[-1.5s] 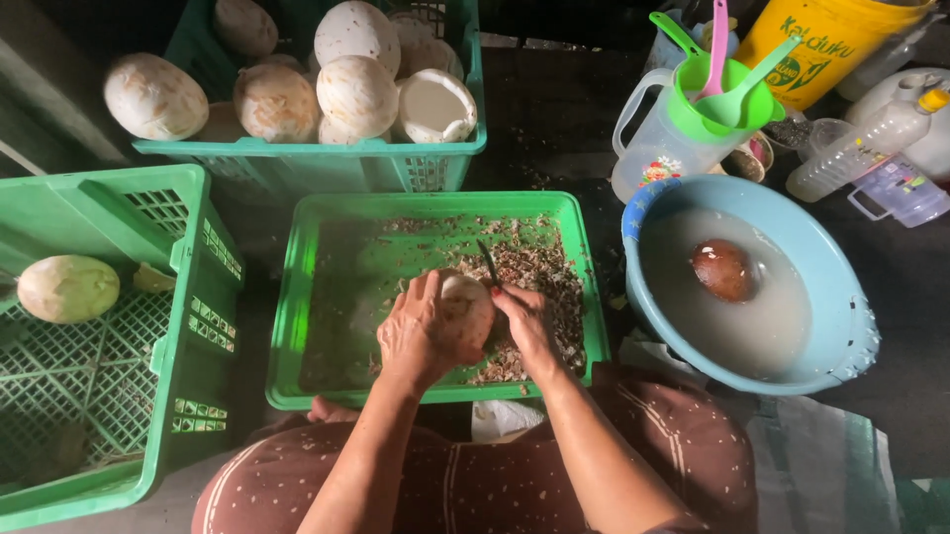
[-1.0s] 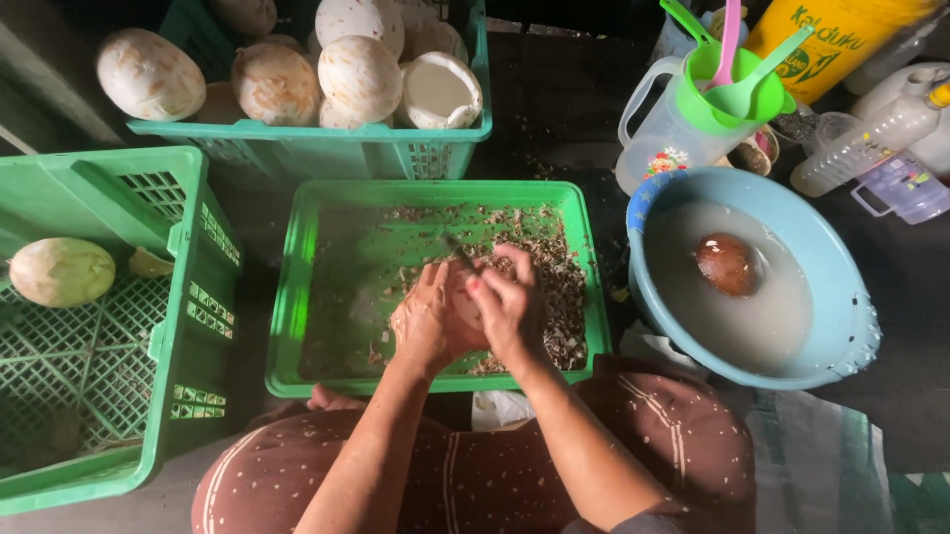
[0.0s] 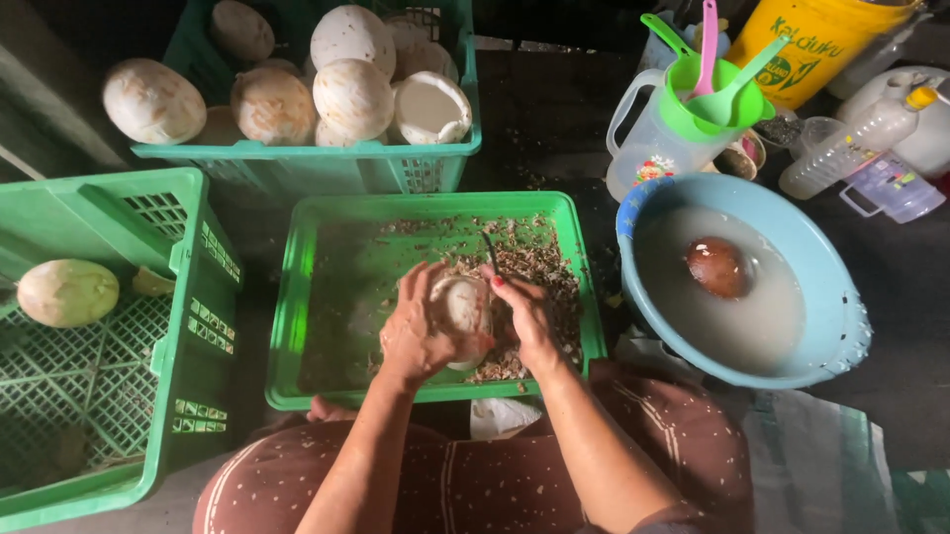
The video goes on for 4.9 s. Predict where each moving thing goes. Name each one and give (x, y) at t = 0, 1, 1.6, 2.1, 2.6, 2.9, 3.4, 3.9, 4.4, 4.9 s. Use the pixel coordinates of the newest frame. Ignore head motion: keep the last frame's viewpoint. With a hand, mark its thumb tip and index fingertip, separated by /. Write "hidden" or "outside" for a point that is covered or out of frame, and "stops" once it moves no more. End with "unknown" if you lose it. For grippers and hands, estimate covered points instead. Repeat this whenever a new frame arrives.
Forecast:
dark-bladed peeling knife: (491, 260) (479, 261) (472, 271) (510, 254) (455, 289) (473, 279) (486, 265) (445, 299) (474, 265) (488, 273)
left hand: (492, 334)/(447, 260) (464, 355)/(467, 260) (472, 373)/(443, 273) (498, 347)/(464, 273) (481, 321)/(457, 279) (481, 327)/(457, 284) (485, 327)/(447, 258) (483, 317)/(461, 269) (486, 334)/(463, 279) (488, 357)/(462, 284)
right hand: (493, 276)/(480, 265) (482, 272)/(475, 267) (476, 288)/(461, 283) (509, 271)/(501, 267) (459, 308)/(454, 299) (471, 300)/(463, 299) (479, 284)/(462, 266) (458, 313)/(453, 292) (476, 286)/(467, 278) (492, 283)/(482, 285)

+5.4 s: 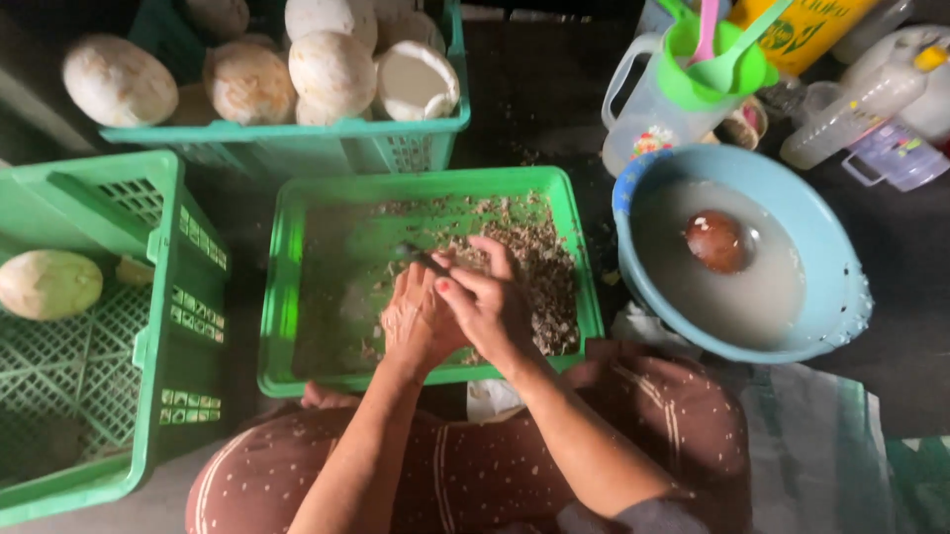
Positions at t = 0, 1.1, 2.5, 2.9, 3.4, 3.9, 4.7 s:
dark-bladed peeling knife: (426, 263) (503, 234) (441, 251) (466, 241) (487, 238) (492, 239) (448, 269)
left hand: (473, 326)/(453, 257) (468, 338)/(418, 246) (469, 312)/(443, 245) (474, 318)/(439, 252) (476, 337)/(424, 252) (478, 336)/(442, 256) (449, 290)/(447, 250)
right hand: (438, 285)/(438, 269) (496, 255)/(490, 250) (447, 273)/(446, 258) (463, 260)/(467, 258) (479, 256)/(470, 245) (494, 265)/(484, 278) (452, 285)/(449, 273)

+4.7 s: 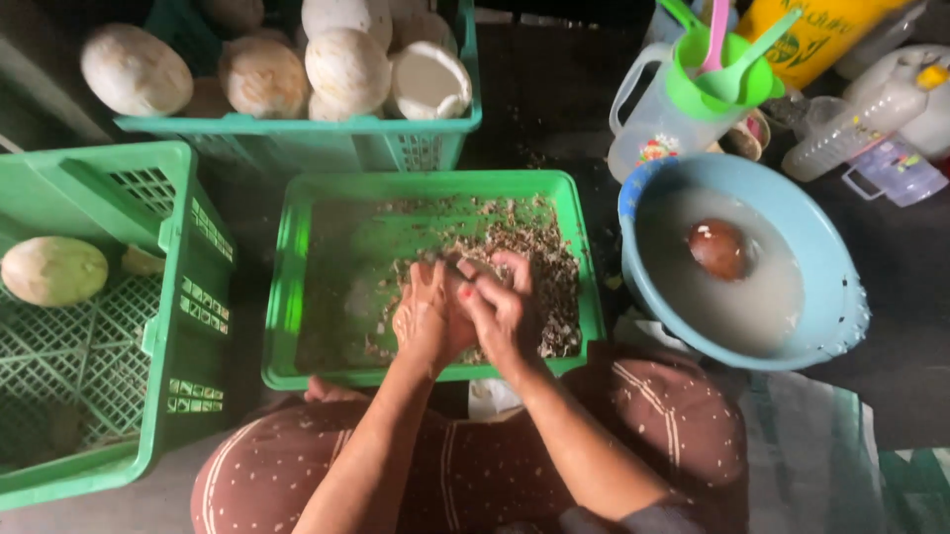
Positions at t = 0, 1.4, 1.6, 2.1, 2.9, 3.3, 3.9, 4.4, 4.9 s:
partly peeled coconut: (454, 306) (475, 304) (469, 307) (467, 308) (472, 305) (472, 299) (478, 305) (460, 309) (478, 304)
dark-bladed peeling knife: (457, 271) (502, 245) (478, 252) (500, 248) (506, 241) (476, 266) (501, 235) (450, 272) (506, 249)
left hand: (458, 293)/(457, 253) (498, 343)/(463, 264) (487, 328)/(462, 265) (448, 273)/(406, 267) (484, 348)/(451, 275) (503, 334)/(465, 268) (509, 337)/(470, 270) (493, 314)/(468, 272) (513, 347)/(458, 250)
right hand: (461, 288)/(458, 276) (506, 265)/(492, 275) (476, 275)/(479, 262) (499, 262)/(488, 260) (507, 257)/(498, 252) (481, 283)/(473, 284) (486, 250)/(480, 245) (460, 291)/(459, 274) (498, 265)/(495, 262)

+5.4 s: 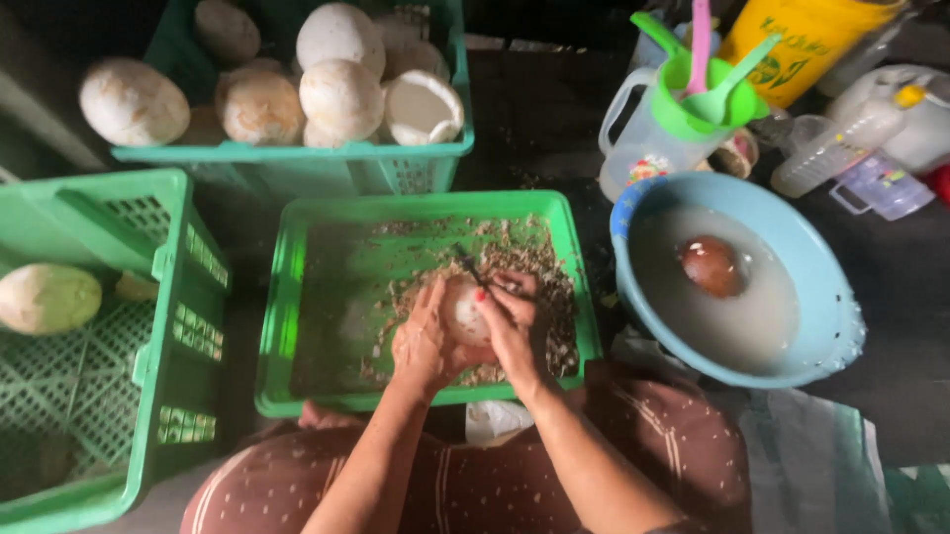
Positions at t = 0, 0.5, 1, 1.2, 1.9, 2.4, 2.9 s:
dark-bladed peeling knife: (469, 268) (476, 246) (469, 265) (504, 251) (442, 304) (497, 247) (469, 275)
left hand: (492, 355)/(448, 274) (493, 340)/(466, 268) (496, 349)/(466, 270) (497, 361)/(477, 270) (490, 332)/(472, 274) (495, 362)/(490, 280) (494, 350)/(477, 285)
right hand: (471, 292)/(475, 288) (480, 264)/(474, 255) (471, 286)/(463, 282) (506, 264)/(487, 262) (460, 314)/(457, 301) (497, 264)/(488, 260) (473, 293)/(475, 309)

